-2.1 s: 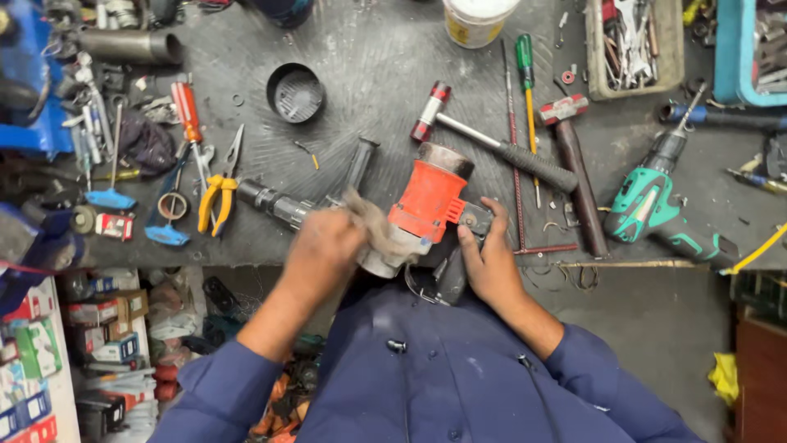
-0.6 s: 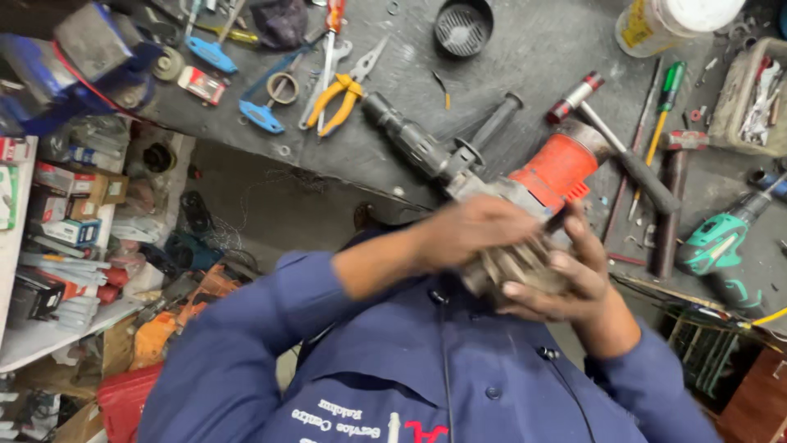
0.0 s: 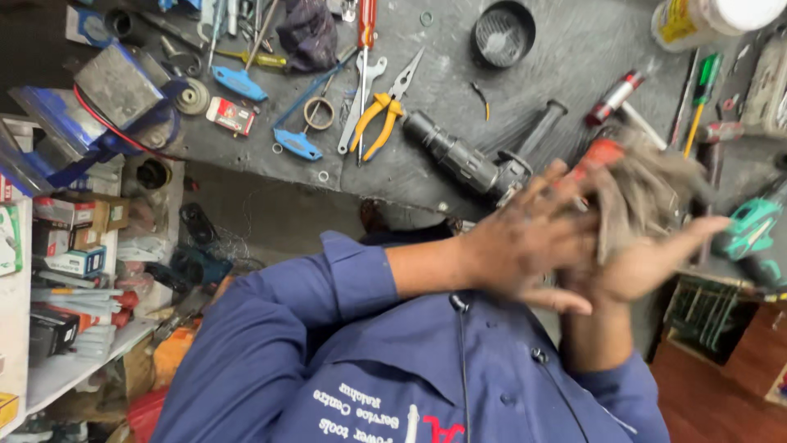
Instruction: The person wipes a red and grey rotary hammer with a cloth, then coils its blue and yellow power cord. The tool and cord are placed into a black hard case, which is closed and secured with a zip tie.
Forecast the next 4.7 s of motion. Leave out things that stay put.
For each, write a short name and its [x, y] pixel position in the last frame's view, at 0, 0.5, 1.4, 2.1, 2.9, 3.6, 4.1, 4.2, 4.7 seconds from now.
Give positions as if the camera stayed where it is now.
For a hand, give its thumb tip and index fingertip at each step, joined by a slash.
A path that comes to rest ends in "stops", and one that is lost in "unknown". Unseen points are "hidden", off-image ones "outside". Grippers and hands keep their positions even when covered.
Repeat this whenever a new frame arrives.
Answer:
red and grey rotary hammer: [541, 187] [563, 207] [554, 203] [561, 202] [578, 164] [587, 186] [595, 183] [596, 183] [639, 186]
dirty brown cloth: [639, 191] [468, 146] [398, 95] [415, 105] [418, 182] [522, 239] [454, 260] [457, 243] [560, 214]
left hand: [582, 303]/[602, 232] [477, 184]/[472, 137] [384, 94]/[396, 72] [446, 121]/[440, 110] [424, 142]/[413, 142] [532, 246]/[555, 230] [462, 261]/[467, 249] [468, 260]/[470, 248] [597, 229]/[602, 221]
right hand: [734, 233]/[655, 191] [566, 255]/[602, 228] [551, 254]/[604, 222] [597, 267]/[591, 247] [668, 157]/[634, 170] [618, 193]/[611, 189] [621, 182]/[608, 183] [621, 180]/[604, 183] [666, 227]/[649, 218]

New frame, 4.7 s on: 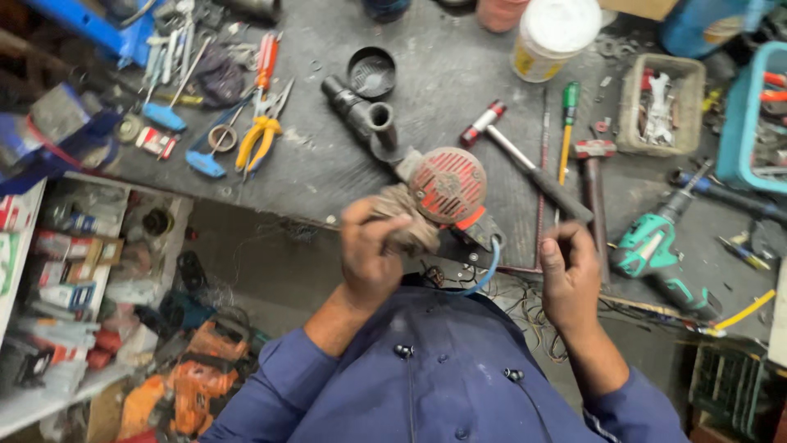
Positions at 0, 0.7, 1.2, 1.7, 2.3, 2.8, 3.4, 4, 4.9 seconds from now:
red and grey rotary hammer: [437, 178] [468, 172] [433, 179] [407, 177] [421, 164] [427, 152] stops
dirty brown cloth: [406, 219] [446, 179] [406, 173] [355, 211] [300, 151] stops
left hand: [411, 222]/[403, 209] [433, 176]/[436, 148] [390, 194]/[393, 157] [340, 201]/[347, 193] [316, 181]/[338, 154] [351, 229]/[372, 198] [465, 279]/[547, 293] [592, 360]/[615, 348] [482, 347]/[478, 332]
right hand: [533, 241]/[533, 238] [486, 227]/[498, 200] [459, 216]/[495, 185] [453, 190]/[462, 181] [373, 243]/[373, 232] [391, 253]/[396, 234] [526, 288]/[578, 275] outside [732, 382]/[736, 385]

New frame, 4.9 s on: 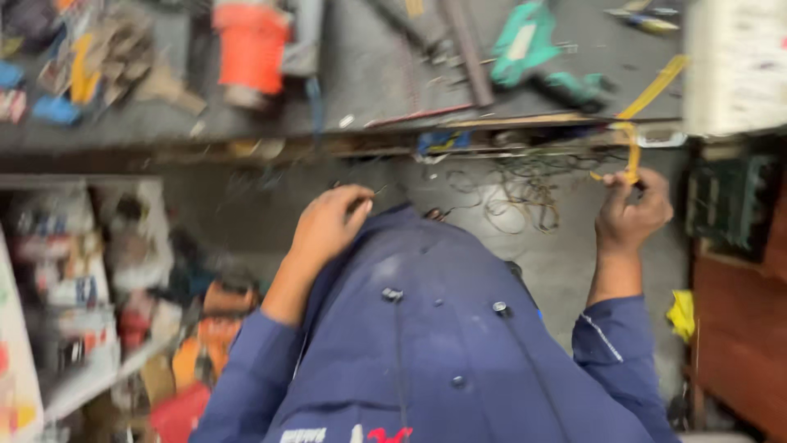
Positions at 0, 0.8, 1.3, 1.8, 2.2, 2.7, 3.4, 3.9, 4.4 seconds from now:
blue and yellow power cord: [317, 117] [348, 204] [320, 198] [314, 240] [327, 279] [393, 230] [360, 215] [291, 188] [261, 189]
left hand: [367, 207]/[365, 197] [356, 188]/[372, 197] [266, 119]/[244, 74] [277, 153]/[273, 122] [343, 273]/[356, 263] [369, 185]/[369, 182] [358, 199]/[368, 187] [301, 186]/[308, 189] [260, 203]/[271, 199]
right hand: [620, 165]/[629, 168] [412, 217]/[403, 203] [362, 247]/[360, 240] [345, 303]/[352, 298] [379, 332]/[392, 323] [458, 275]/[442, 283] [450, 277]/[428, 298] [395, 234]/[377, 248] [377, 238]/[361, 243]

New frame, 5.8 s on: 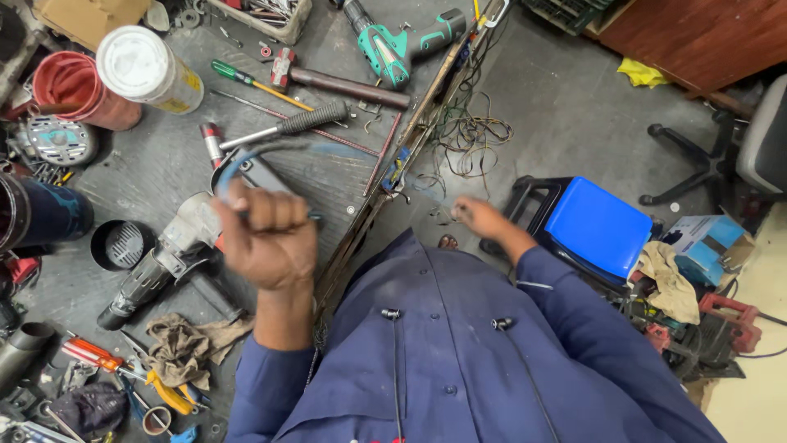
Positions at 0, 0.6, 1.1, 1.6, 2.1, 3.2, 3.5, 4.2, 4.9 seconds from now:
blue and yellow power cord: [289, 154] [399, 175] [395, 221] [412, 254] [420, 251] [363, 207] [367, 199] [452, 238] [320, 186]
left hand: [204, 200]/[241, 211] [456, 230]/[453, 202] [440, 274]/[426, 284] [391, 263]/[376, 291] [379, 253]/[376, 269] [219, 228]/[243, 252] [231, 220]/[252, 239] [436, 258]/[441, 277] [249, 202]/[256, 197]
right hand: [447, 212]/[447, 205] [470, 260]/[472, 244] [470, 244]/[472, 229] [431, 229]/[435, 237] [467, 229]/[472, 222] [609, 201]/[595, 206] [617, 189]/[609, 191] [500, 214]/[503, 210] [463, 232]/[460, 230]

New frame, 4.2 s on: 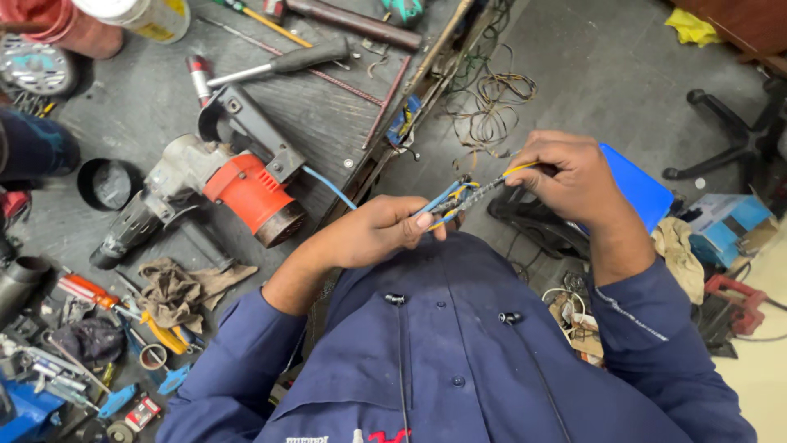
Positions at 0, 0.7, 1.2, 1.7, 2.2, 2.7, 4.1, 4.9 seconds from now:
blue and yellow power cord: [453, 199] [315, 132] [429, 172] [404, 192] [315, 128] [422, 145] [314, 130] [446, 199]
left hand: [432, 219]/[437, 240] [227, 144]/[236, 138] [451, 216]/[448, 215] [355, 203]/[364, 218] [180, 150]/[215, 173] [449, 206]/[448, 189] [212, 137]/[228, 146] [435, 210]/[445, 223]
right hand: [508, 177]/[512, 172] [468, 193]/[465, 192] [489, 227]/[499, 213] [470, 146]/[482, 136] [473, 173]/[472, 174] [481, 253]/[477, 236] [442, 188]/[440, 177] [464, 203]/[475, 184]

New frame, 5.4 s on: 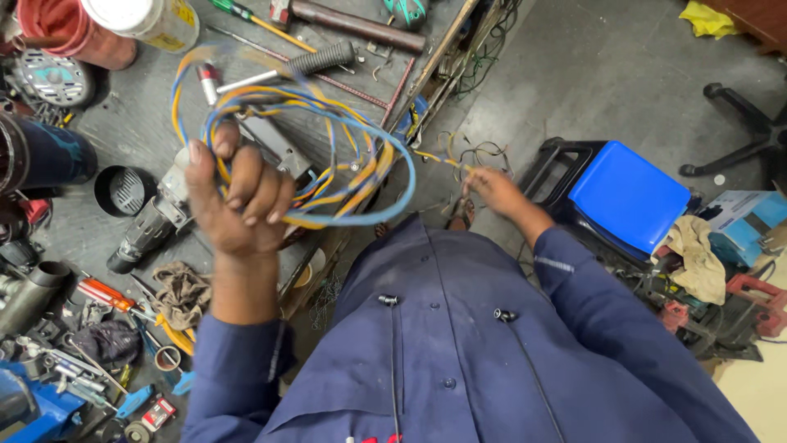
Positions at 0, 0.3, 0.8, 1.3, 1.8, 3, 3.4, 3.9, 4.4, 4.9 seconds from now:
blue and yellow power cord: [307, 148] [398, 119] [415, 198] [313, 134] [299, 143] [361, 189] [325, 124] [398, 212] [308, 145] [393, 208]
left hand: [190, 150]/[228, 160] [444, 174]/[432, 168] [388, 241]/[404, 217] [243, 157]/[273, 157] [175, 149]/[200, 152] [288, 221]/[339, 168] [383, 180]/[396, 187] [366, 268]/[381, 246] [386, 192]/[399, 190] [345, 260]/[378, 221]
right hand: [458, 174]/[458, 184] [462, 245]/[467, 232] [494, 118]/[511, 107] [453, 177]/[451, 166] [411, 186]/[406, 177] [502, 141]/[513, 145] [459, 245]/[470, 237] [512, 131]/[525, 124] [460, 244]/[464, 240] [529, 116]/[543, 114]

